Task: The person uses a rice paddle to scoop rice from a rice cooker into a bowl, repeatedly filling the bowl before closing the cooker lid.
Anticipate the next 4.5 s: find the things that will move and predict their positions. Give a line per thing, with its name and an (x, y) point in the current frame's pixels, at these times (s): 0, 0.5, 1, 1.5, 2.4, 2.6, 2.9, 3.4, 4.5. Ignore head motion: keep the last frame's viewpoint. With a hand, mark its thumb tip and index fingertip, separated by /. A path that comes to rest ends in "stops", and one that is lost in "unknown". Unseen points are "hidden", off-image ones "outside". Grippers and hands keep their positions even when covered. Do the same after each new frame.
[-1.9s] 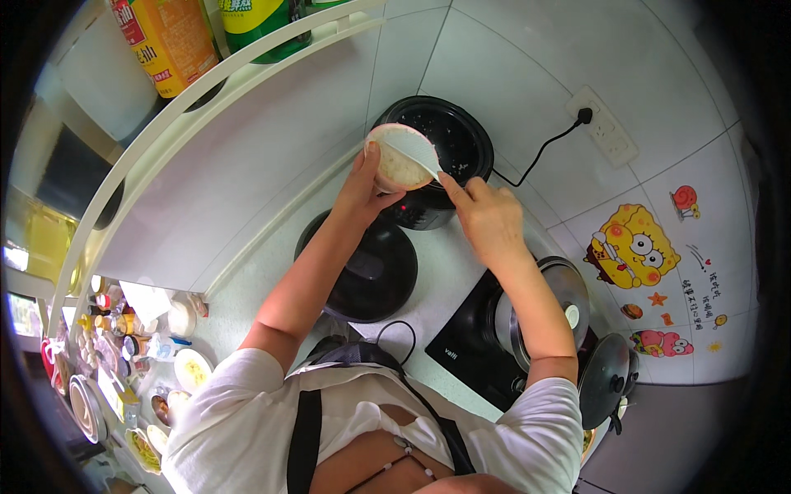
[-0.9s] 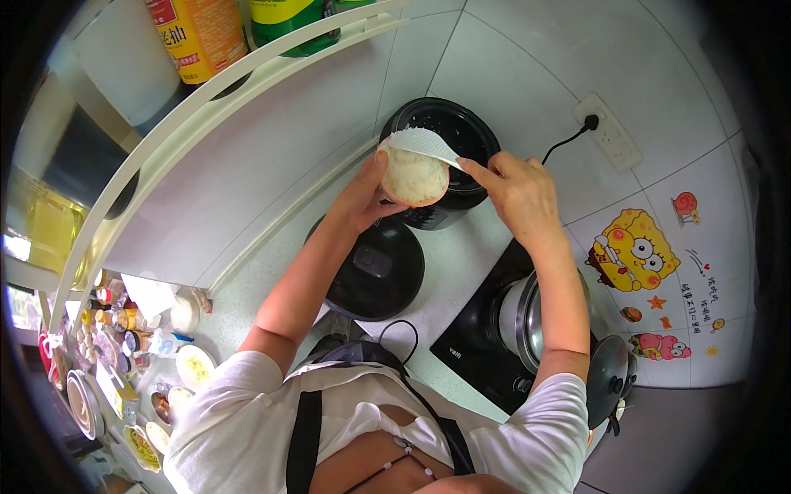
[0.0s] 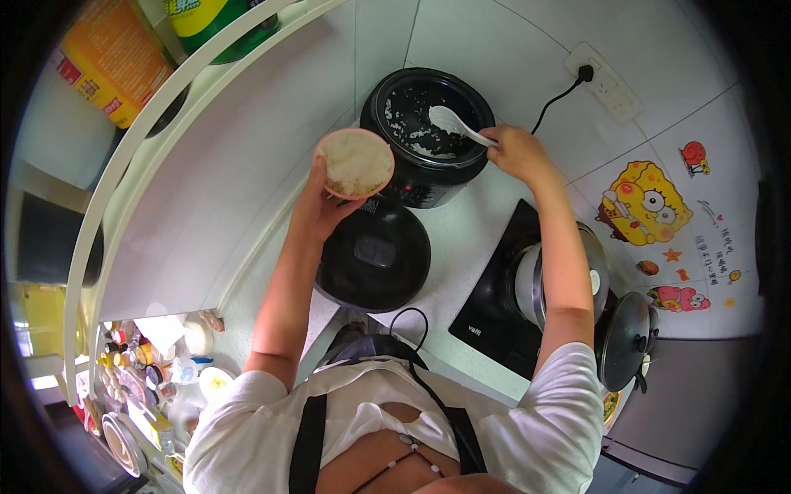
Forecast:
pink bowl of rice: (355, 164) (350, 165) (345, 167) (343, 169) (340, 175) (342, 177) (339, 178) (335, 178) (356, 186)
white rice paddle: (459, 126) (439, 105) (402, 132) (440, 138) (456, 151) (456, 151) (461, 138) stops
left hand: (318, 156)/(338, 156) (311, 159)/(333, 158) (308, 164)/(329, 163) (305, 166)/(329, 165) (302, 170)/(326, 167) (303, 173)/(325, 170) (302, 173)/(325, 172) (299, 175)/(317, 172) (319, 181)/(337, 177)
right hand: (492, 145)/(484, 132) (467, 121)/(462, 116) (401, 155)/(408, 149) (456, 162)/(451, 159) (473, 143)/(472, 136) (475, 145)/(478, 137) (415, 152)/(414, 143) (387, 137)/(387, 134) (386, 146)/(385, 152)

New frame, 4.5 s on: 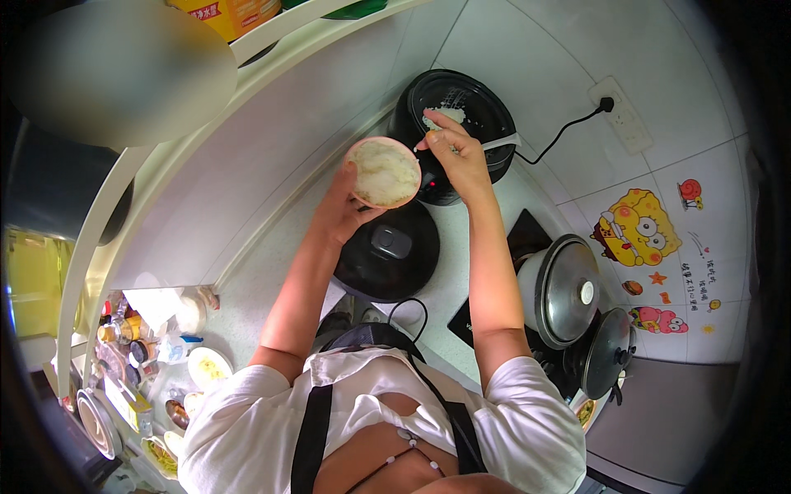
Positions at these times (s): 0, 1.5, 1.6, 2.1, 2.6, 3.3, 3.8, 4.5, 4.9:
white rice paddle: (493, 144) (489, 142) (499, 134) (518, 123) (499, 124) (472, 130) (477, 140) (470, 142) (461, 126)
left hand: (349, 163)/(362, 163) (352, 162)/(369, 162) (353, 162)/(369, 160) (360, 159)/(379, 159) stops
right hand: (427, 140)/(423, 145) (507, 141)/(507, 138) (518, 148)/(518, 140) (537, 157)/(536, 144) (507, 120)/(499, 114) (468, 118)/(472, 109) (471, 127)/(480, 122) (470, 128)/(484, 130) (472, 111)/(483, 111)

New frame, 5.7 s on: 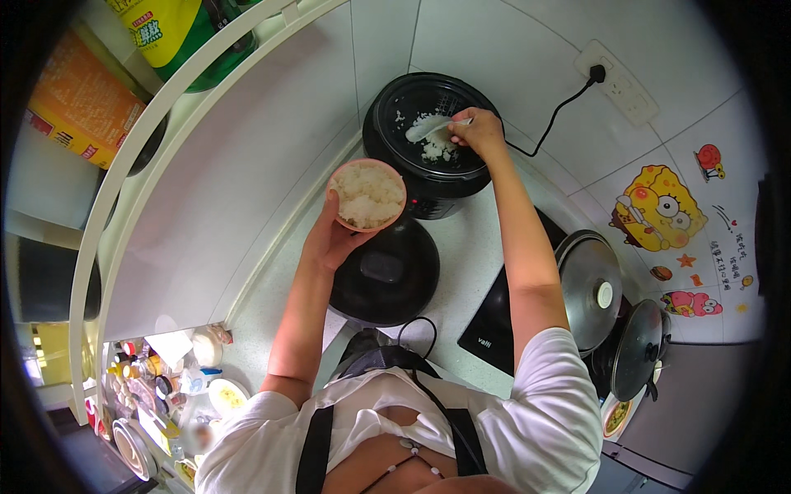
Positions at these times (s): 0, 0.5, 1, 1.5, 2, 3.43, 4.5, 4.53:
white rice paddle: (435, 126) (419, 125) (432, 123) (426, 125) (434, 124) (466, 154) (477, 158) (477, 158)
left hand: (329, 189)/(354, 185) (331, 189)/(355, 183) (329, 189)/(353, 181) (331, 189)/(355, 182) (332, 190)/(355, 182) (322, 194)/(348, 185) (330, 204)/(363, 187) (326, 209)/(357, 190)
right hand: (450, 125)/(454, 123) (428, 114)/(432, 109) (438, 110)/(443, 108) (435, 108)/(441, 106) (446, 122)/(445, 118) (503, 138)/(506, 140) (594, 88)/(594, 77) (591, 88)/(591, 78)

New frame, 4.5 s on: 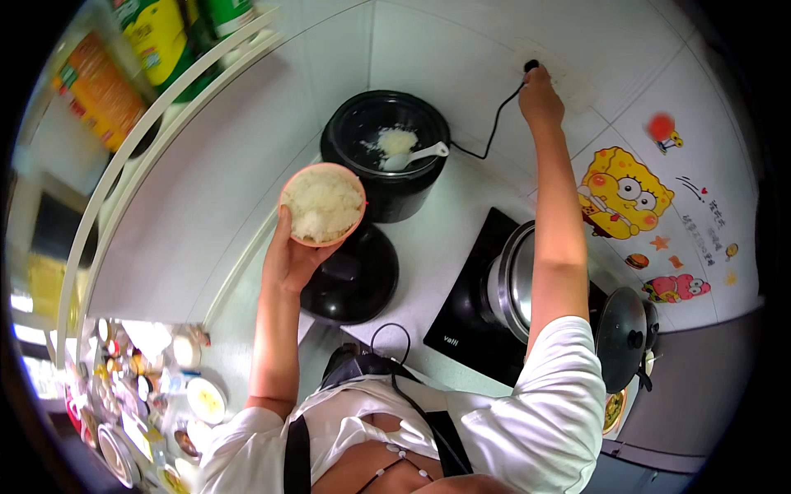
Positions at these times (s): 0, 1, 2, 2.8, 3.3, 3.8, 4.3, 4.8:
pink bowl of rice: (323, 205) (251, 344) (217, 368) (267, 280) (248, 296) (231, 325) (214, 337) (221, 314)
black rice cooker lid: (346, 272) (346, 272) (346, 272) (346, 272) (346, 272) (341, 274) (339, 304) (387, 197)
left hand: (279, 204)/(310, 192) (217, 359)/(234, 332) (189, 388)/(203, 357) (231, 290)/(256, 270) (212, 309)/(235, 284) (198, 338)/(216, 314) (186, 352)/(199, 327) (191, 326)/(208, 303)
right hand: (530, 82)/(531, 74) (371, 297)/(371, 298) (415, 195)/(419, 187) (433, 140)/(441, 125) (343, 259)/(343, 228) (345, 275)/(332, 248) (344, 304)/(336, 269) (392, 180)/(412, 146)

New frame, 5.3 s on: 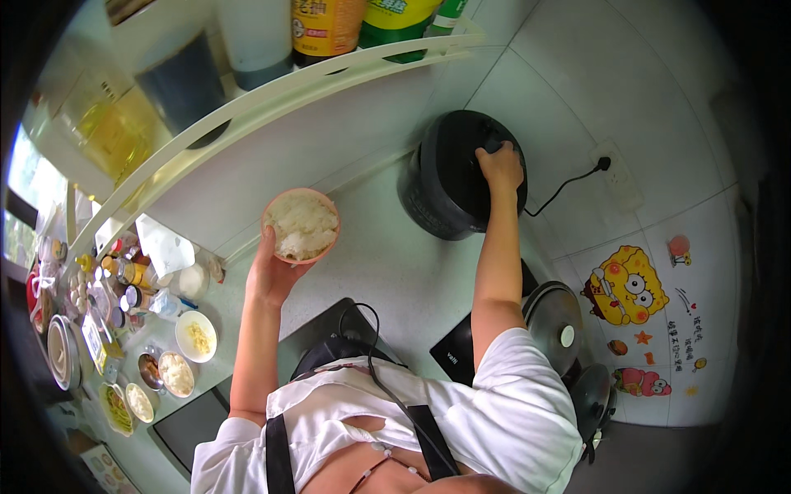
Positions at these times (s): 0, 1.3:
pink bowl of rice: (302, 226) (293, 249)
left hand: (266, 227)/(288, 212) (257, 252)/(275, 237)
right hand: (481, 151)/(504, 145) (483, 134)/(504, 129)

